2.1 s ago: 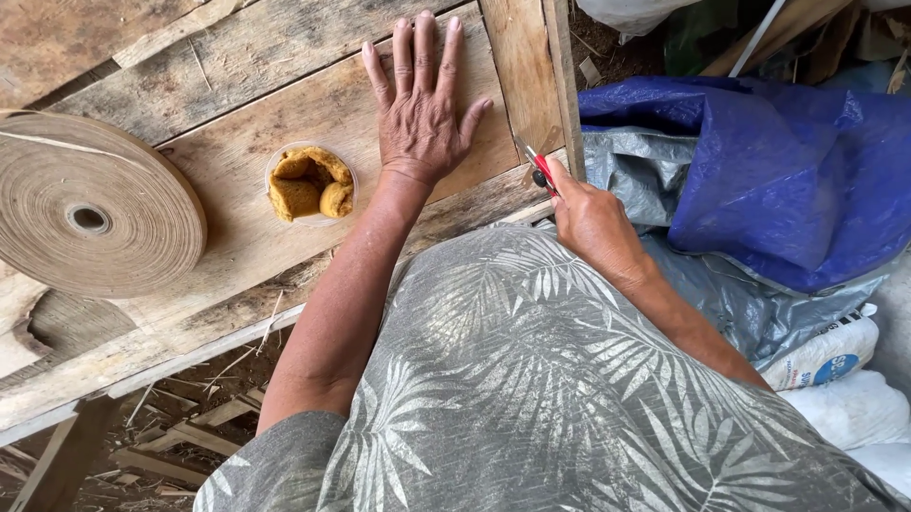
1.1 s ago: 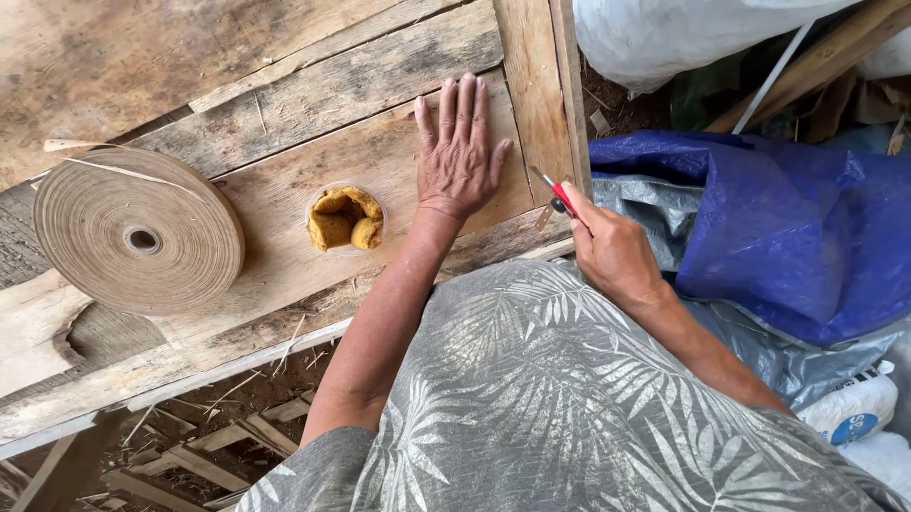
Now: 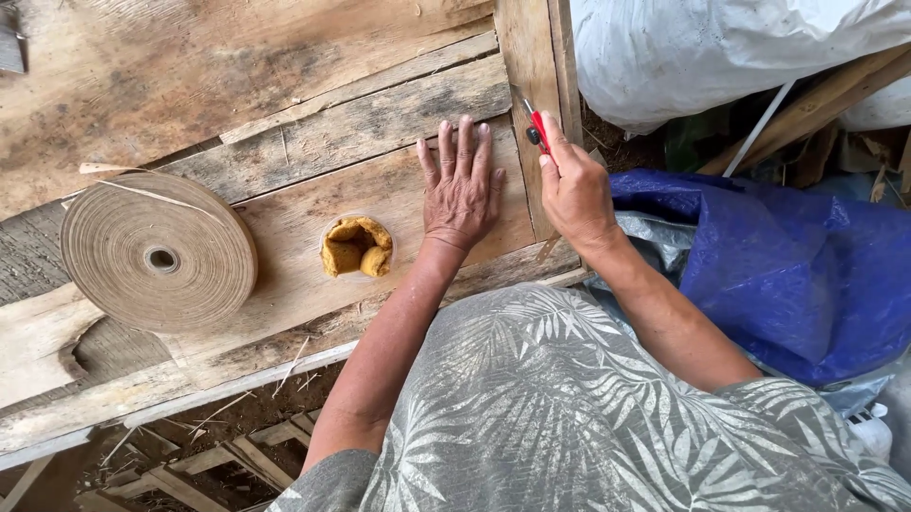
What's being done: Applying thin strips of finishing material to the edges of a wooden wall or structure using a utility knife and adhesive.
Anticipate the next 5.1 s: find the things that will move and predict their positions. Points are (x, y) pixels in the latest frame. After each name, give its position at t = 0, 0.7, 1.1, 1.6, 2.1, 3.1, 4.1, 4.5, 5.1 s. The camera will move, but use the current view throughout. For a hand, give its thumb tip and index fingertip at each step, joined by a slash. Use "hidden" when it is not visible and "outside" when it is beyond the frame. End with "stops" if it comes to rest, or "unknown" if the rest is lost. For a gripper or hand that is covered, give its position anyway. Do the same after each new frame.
red utility knife: (539, 131) (555, 117) (527, 64) (513, 57) (522, 89) (520, 104) (521, 104) (535, 96) (537, 178)
right hand: (546, 154)/(543, 109) (547, 135)/(548, 115) (515, 90)/(519, 68) (503, 89)/(510, 71) (537, 103)/(520, 74) (556, 108)/(525, 93) (544, 113)/(521, 94) (548, 118)/(532, 86) (534, 194)/(539, 178)

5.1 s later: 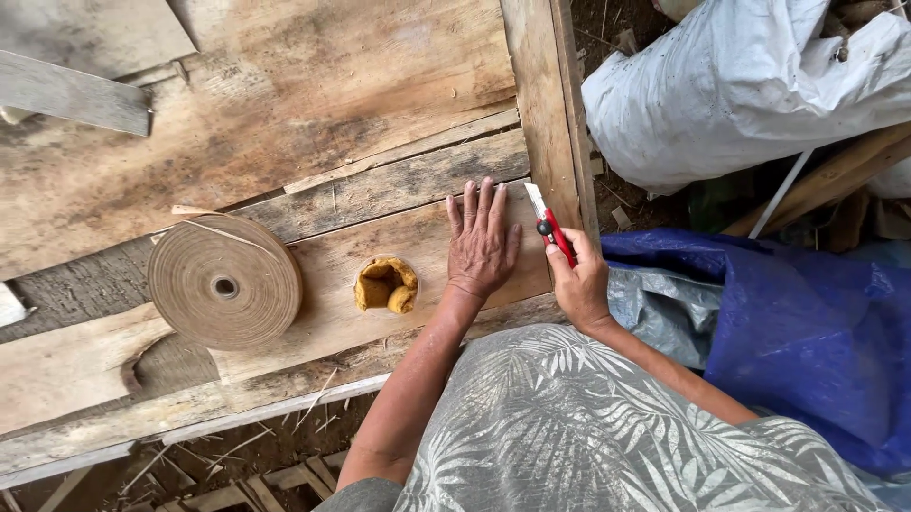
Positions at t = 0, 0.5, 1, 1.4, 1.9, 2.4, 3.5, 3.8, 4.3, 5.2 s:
red utility knife: (552, 232) (562, 237) (581, 160) (556, 126) (540, 111) (531, 95) (539, 112) (533, 120) (527, 125) (585, 104)
left hand: (519, 228)/(503, 185) (510, 202)/(500, 161) (497, 78)/(466, 25) (498, 84)/(467, 30) (500, 83)/(472, 31) (502, 84)/(483, 33) (512, 82)/(483, 29) (514, 85)/(482, 30) (515, 81)/(485, 27) (488, 65)/(468, 15)
right hand: (550, 246)/(554, 232) (566, 254)/(568, 236) (589, 176)/(592, 147) (565, 152)/(578, 113) (551, 138)/(561, 94) (539, 122)/(548, 75) (549, 148)/(557, 101) (543, 155)/(551, 109) (534, 162)/(542, 119) (587, 113)/(595, 84)

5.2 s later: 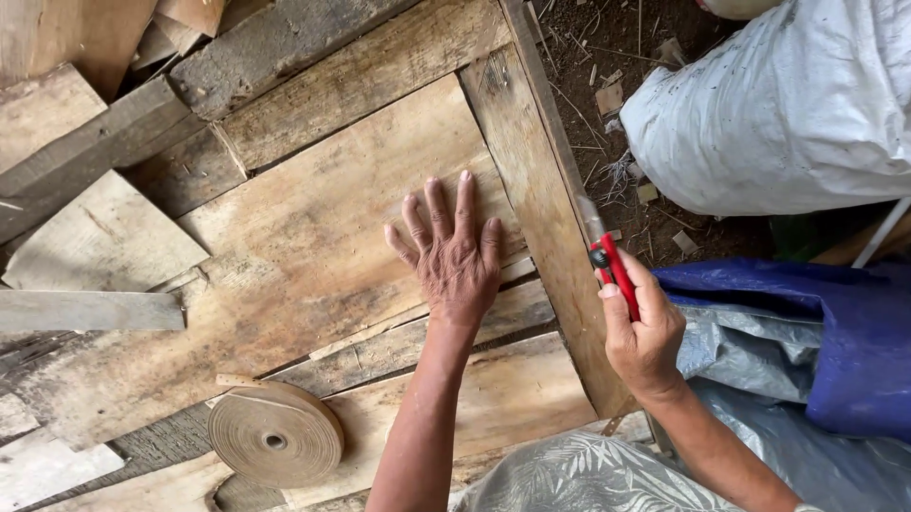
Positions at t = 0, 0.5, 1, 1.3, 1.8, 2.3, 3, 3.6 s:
red utility knife: (609, 265) (492, 185) (436, 185) (443, 206) (451, 212) stops
large roll of brown paper tape: (273, 441) (273, 441) (273, 441) (273, 441) (282, 412) (264, 467) outside outside
left hand: (494, 223)/(464, 178) (457, 193)/(418, 135) (444, 266)/(441, 233) (304, 444)/(265, 441) (258, 361)/(229, 378) (319, 401)/(322, 405) outside outside
right hand: (612, 284)/(618, 250) (511, 215)/(504, 179) (460, 209)/(441, 187) (478, 235)/(466, 204) (506, 475)/(494, 461) (528, 485)/(518, 469) outside outside

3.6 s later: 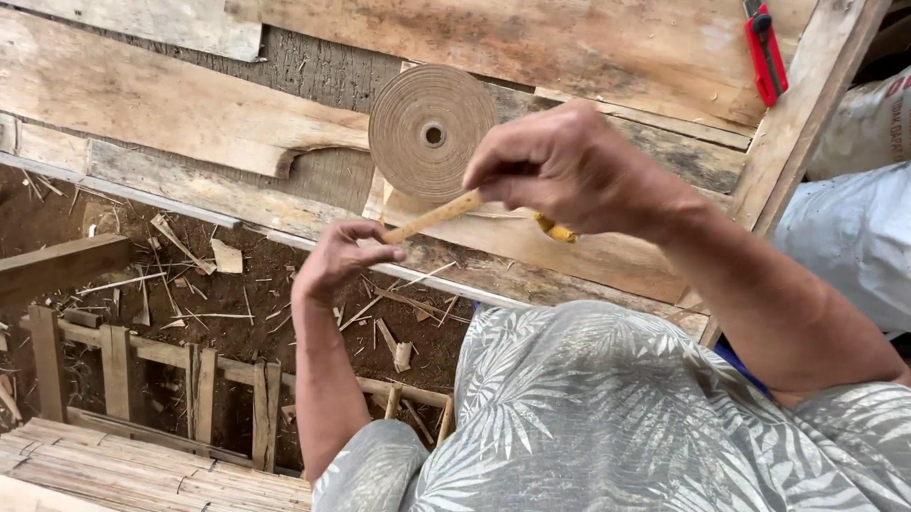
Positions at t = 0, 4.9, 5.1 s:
strip of perforated paper tape: (431, 218) (715, 246) (732, 235)
left hand: (406, 257)/(399, 251) (642, 316)/(643, 315) (652, 300)/(649, 304)

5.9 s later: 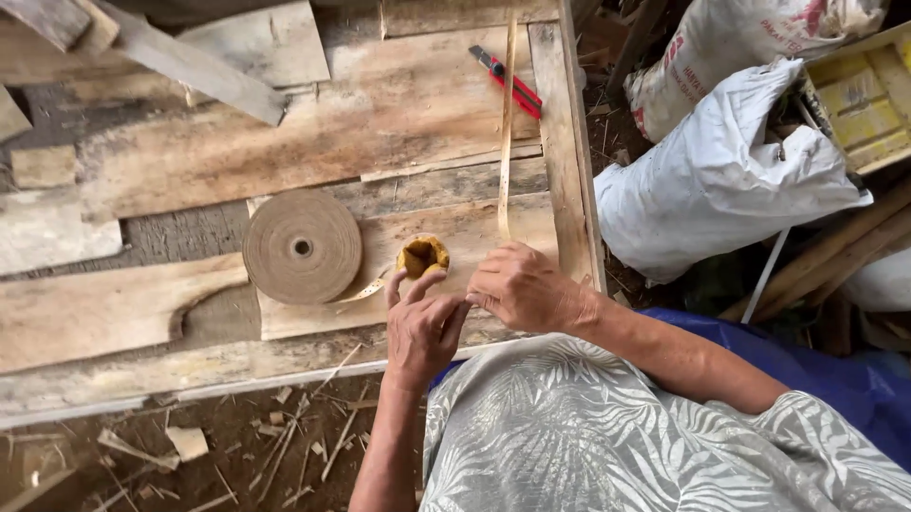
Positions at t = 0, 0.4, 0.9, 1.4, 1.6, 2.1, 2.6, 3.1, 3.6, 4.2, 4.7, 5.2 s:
strip of perforated paper tape: (504, 192) (488, 201) (432, 253) (311, 365) (297, 344) (394, 295) (350, 353) (410, 300) hidden hidden (410, 328) (412, 316)
left hand: (469, 299)/(466, 304) (362, 313)/(374, 318) (338, 299)/(315, 239) (276, 424)/(302, 381) (211, 412)/(205, 390) (374, 317)/(380, 319) (320, 388)/(321, 374) (395, 291)/(368, 265) (424, 264)/(405, 225) (416, 260)/(405, 227) (419, 255)/(404, 239) (418, 256)/(404, 237)
right hand: (465, 296)/(487, 297) (525, 228)/(515, 242) (626, 399)/(574, 376) (440, 393)/(426, 376) (433, 326)/(415, 311) (445, 249)/(437, 239) (437, 269)/(426, 262) (436, 257)/(434, 252) (433, 248)/(427, 243) (425, 242)/(419, 239) (430, 240)/(419, 234) (433, 229)/(414, 216)

